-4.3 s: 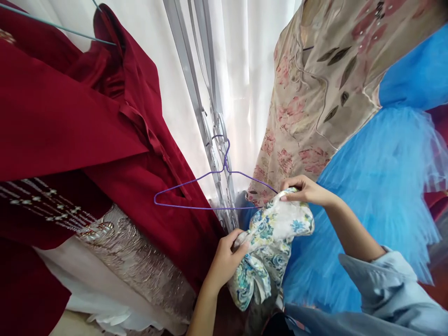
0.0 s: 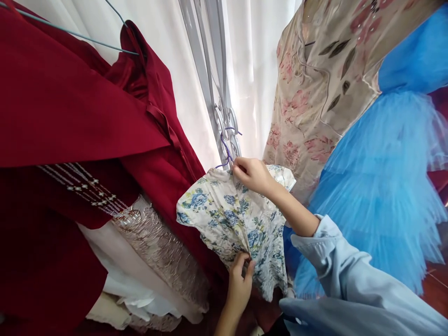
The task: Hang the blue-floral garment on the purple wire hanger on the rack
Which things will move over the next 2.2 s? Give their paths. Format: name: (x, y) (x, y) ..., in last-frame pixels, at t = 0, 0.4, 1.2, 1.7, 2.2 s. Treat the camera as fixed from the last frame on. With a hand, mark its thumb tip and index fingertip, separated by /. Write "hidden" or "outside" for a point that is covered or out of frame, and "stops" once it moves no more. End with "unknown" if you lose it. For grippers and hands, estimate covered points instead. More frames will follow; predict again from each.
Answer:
white blue-floral garment: (237, 222) (238, 222) (243, 225) (252, 285) (277, 241)
left hand: (251, 260)/(252, 260) (232, 183)/(235, 176) unknown
right hand: (237, 167)/(240, 174) (243, 179)/(246, 185) (240, 221)/(243, 233) (254, 274)/(254, 273) (290, 193)/(289, 197)

